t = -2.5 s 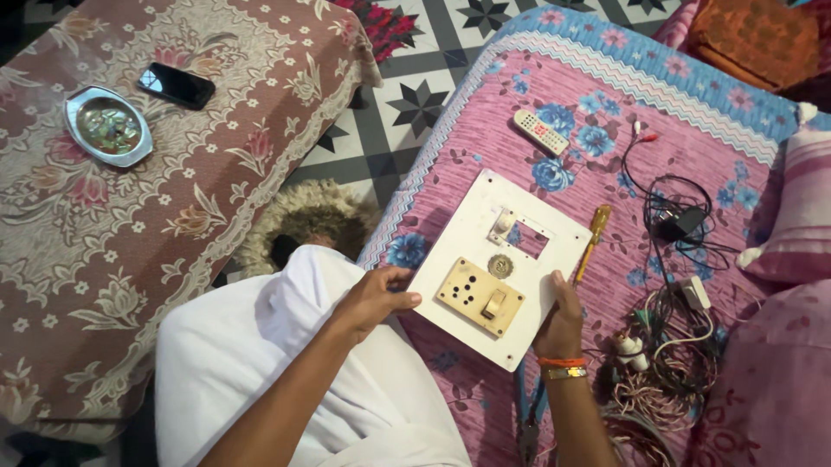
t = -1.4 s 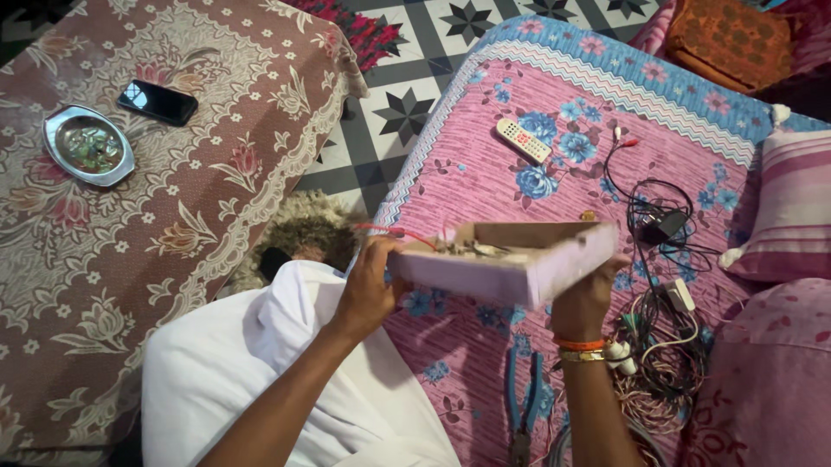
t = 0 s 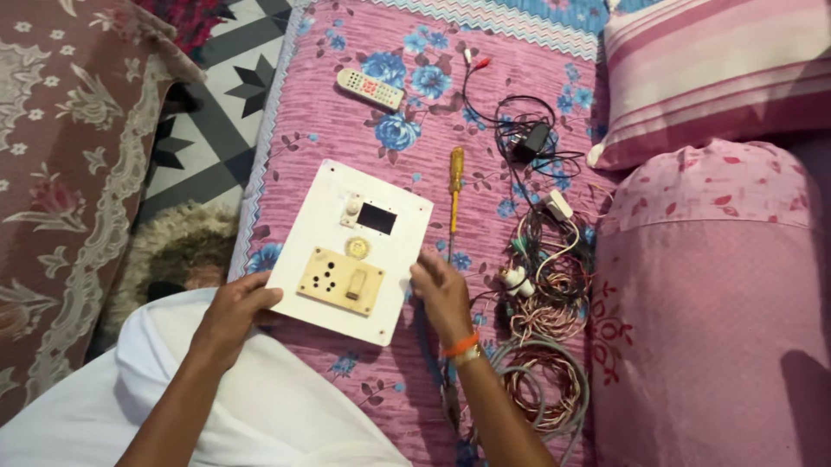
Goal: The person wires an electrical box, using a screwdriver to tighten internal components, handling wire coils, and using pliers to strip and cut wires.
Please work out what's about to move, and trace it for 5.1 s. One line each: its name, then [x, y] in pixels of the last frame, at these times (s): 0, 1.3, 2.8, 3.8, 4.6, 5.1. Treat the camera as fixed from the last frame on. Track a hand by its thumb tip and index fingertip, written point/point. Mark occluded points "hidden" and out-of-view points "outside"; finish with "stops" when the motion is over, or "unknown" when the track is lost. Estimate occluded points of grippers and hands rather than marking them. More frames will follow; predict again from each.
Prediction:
wooden switch box with white front: [351, 252] [327, 240] [350, 232] [334, 236] stops
left hand: [278, 292]/[287, 277] [364, 324]/[361, 304] [289, 282]/[286, 283] [260, 288]/[256, 273] [265, 292]/[263, 279] [265, 295]/[264, 283]
right hand: [417, 269]/[419, 255] [441, 283]/[420, 277] [373, 370]/[385, 341] [540, 325]/[543, 312] [555, 272]/[581, 255] [556, 290]/[586, 277]

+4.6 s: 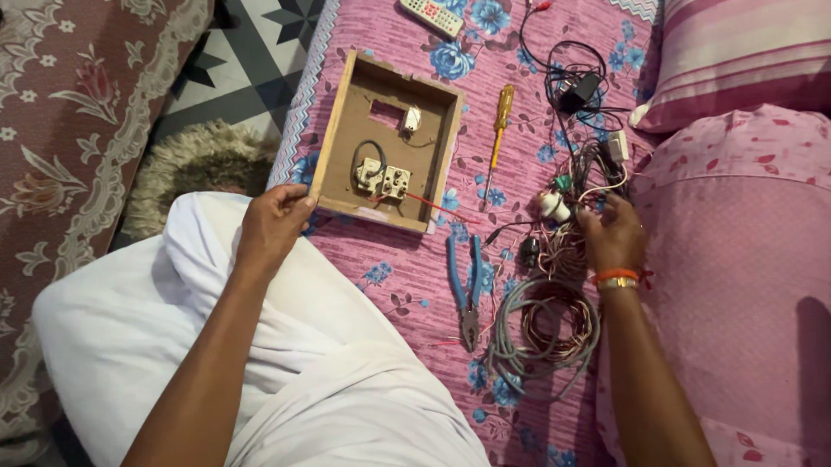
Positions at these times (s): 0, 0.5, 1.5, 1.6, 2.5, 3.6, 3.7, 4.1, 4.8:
gray cable coil: [545, 337] [545, 337] [556, 321] [558, 311] [544, 187] stops
red and white twisted wire coil: [556, 324] [556, 324] [556, 324] [556, 324] [523, 291] [269, 326] [260, 332] [239, 337] [231, 346]
left hand: [311, 201]/[308, 191] [312, 203]/[309, 195] [314, 204]/[311, 195] [312, 203]/[310, 195] [316, 199]/[315, 192] [227, 308]/[245, 293] [218, 315]/[235, 299] [186, 326]/[202, 315] [182, 336]/[196, 319]
right hand: [582, 214]/[607, 201] [576, 239]/[605, 229] [526, 295]/[526, 297] [558, 278]/[554, 280] [511, 329]/[510, 291] [348, 279]/[334, 276] [338, 281]/[324, 281] [321, 287]/[306, 276] [302, 297]/[295, 289]

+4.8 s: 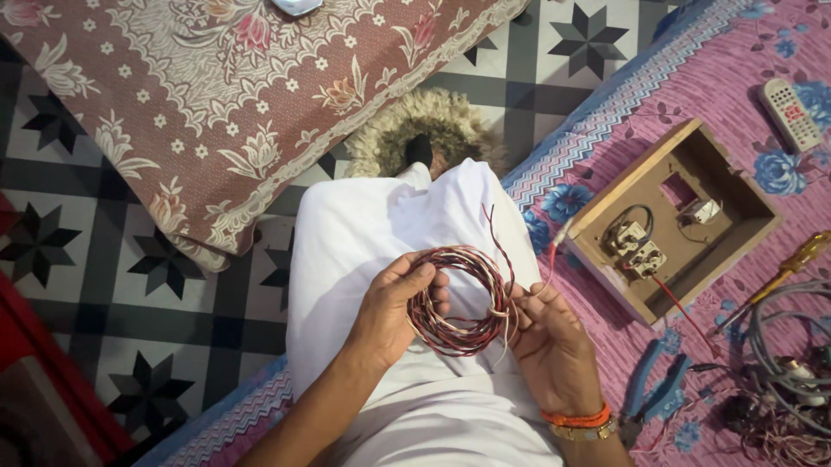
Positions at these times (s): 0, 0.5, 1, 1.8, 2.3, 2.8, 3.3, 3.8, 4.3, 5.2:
wooden switch box with white front: [673, 221] [673, 221] [673, 221] [673, 221] [673, 221] [673, 221] [673, 221] [673, 221] [673, 221] [650, 224]
red and white twisted wire coil: [457, 301] [456, 301] [464, 308] [470, 310] [726, 328] outside stops
left hand: [426, 267]/[437, 259] [429, 268]/[441, 256] [438, 278]/[451, 266] [443, 274]/[455, 265] [519, 284]/[526, 273] [532, 274]/[531, 261] [593, 259]/[604, 249] [599, 247]/[608, 239] [560, 234]/[557, 209] [551, 236]/[540, 218]
right hand: [542, 303]/[536, 290] [531, 306]/[527, 290] [541, 299]/[531, 293] [518, 308]/[517, 281] [776, 347]/[777, 330] outside [674, 337]/[681, 327] [654, 343]/[649, 337] [618, 353]/[612, 342] [618, 312]/[607, 315]

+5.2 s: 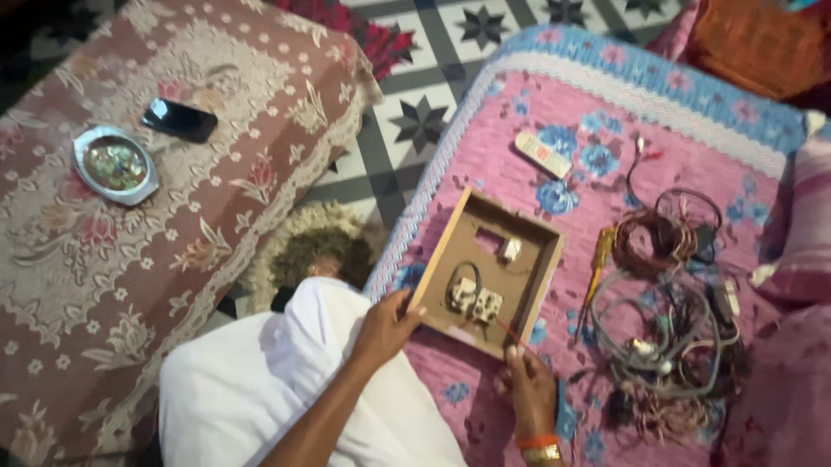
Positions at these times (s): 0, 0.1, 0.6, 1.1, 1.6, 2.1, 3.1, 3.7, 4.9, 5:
wooden switch box with white front: [487, 272] [486, 271] [485, 272] [485, 272] [485, 272] [485, 272] [485, 272] [490, 286] [486, 301] [487, 297]
left hand: [421, 308]/[411, 292] [421, 310]/[404, 285] [420, 315]/[402, 288] [420, 314]/[402, 288] [419, 316]/[402, 290] [417, 317]/[400, 292] [489, 371]/[474, 342] [467, 394]/[468, 371] [431, 425]/[440, 407] [436, 420]/[442, 403]
right hand: [511, 349]/[507, 354] [511, 351]/[506, 348] [521, 346]/[522, 335] [525, 344]/[516, 338] [530, 336]/[530, 330] [515, 365]/[515, 355] [473, 417]/[472, 404] [494, 369]/[495, 357] [476, 402]/[464, 379] [477, 400]/[463, 375]

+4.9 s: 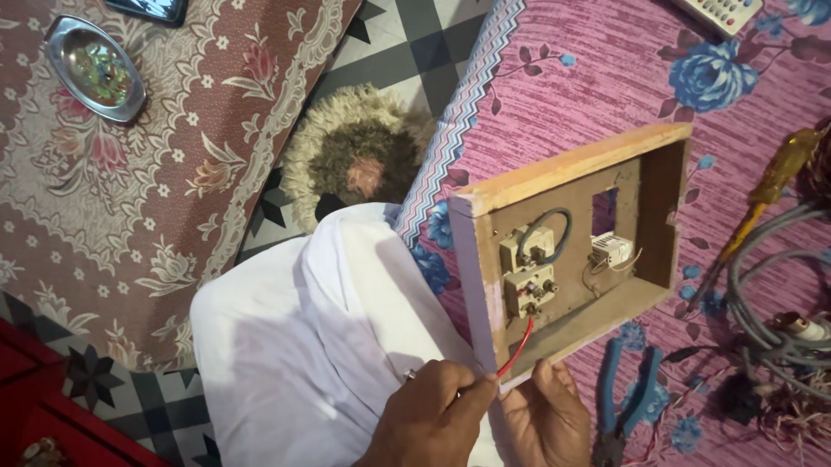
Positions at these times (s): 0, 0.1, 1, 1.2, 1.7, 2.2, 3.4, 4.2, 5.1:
wooden switch box with white front: [571, 253] [573, 250] [566, 253] [579, 247] [599, 242] stops
blue-handled pliers: [621, 405] [621, 405] [621, 405] [621, 405] [621, 405] [615, 376] [419, 314] [448, 303] [472, 298]
left hand: [477, 405]/[489, 388] [483, 403]/[490, 388] [463, 375]/[460, 360] [460, 359]/[458, 348] [455, 326]/[452, 322] [534, 435]/[559, 400] [378, 350]/[376, 296] [423, 328]/[414, 274] [435, 339]/[425, 327]
right hand: [546, 363]/[536, 325] [546, 364]/[534, 322] [527, 348]/[522, 313] [522, 344]/[530, 308] [559, 364]/[594, 336] [602, 408]/[640, 386] [507, 328]/[491, 334] [480, 337]/[460, 344] [605, 287]/[581, 285]

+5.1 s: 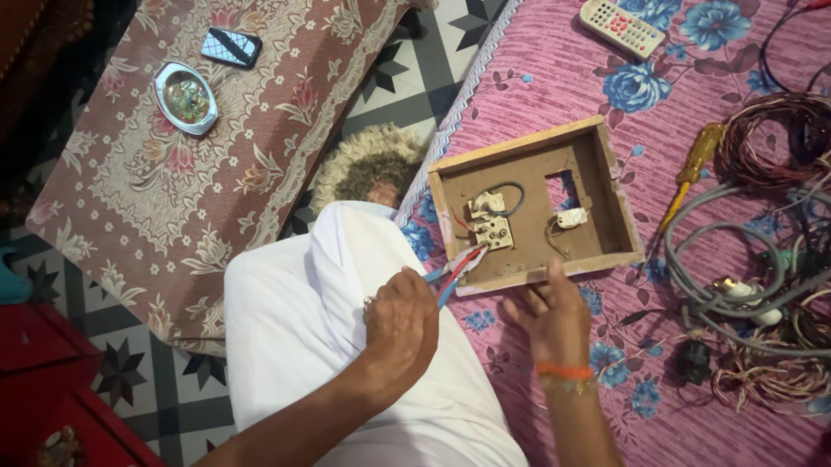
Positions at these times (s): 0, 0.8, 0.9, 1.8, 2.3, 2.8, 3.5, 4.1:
wooden switch box with white front: [535, 206] [564, 194] [563, 195] [564, 204] [568, 214] [581, 212] [581, 212] [599, 205]
blue-handled pliers: [448, 275] [441, 279] [439, 279] [431, 276] [398, 270] [384, 261] [388, 255] [411, 259]
left hand: [415, 304]/[407, 294] [422, 285]/[403, 267] [429, 291]/[408, 278] [413, 287]/[404, 289] [394, 265]/[369, 226] [368, 245]/[350, 206] [370, 238]/[362, 214] [393, 266]/[378, 240]
right hand: [556, 270]/[539, 274] [556, 255]/[551, 252] [554, 253]/[551, 251] [548, 257]/[542, 259] [543, 259]/[536, 254] [544, 258]/[541, 251] [546, 256]/[541, 257] [549, 258]/[554, 244]

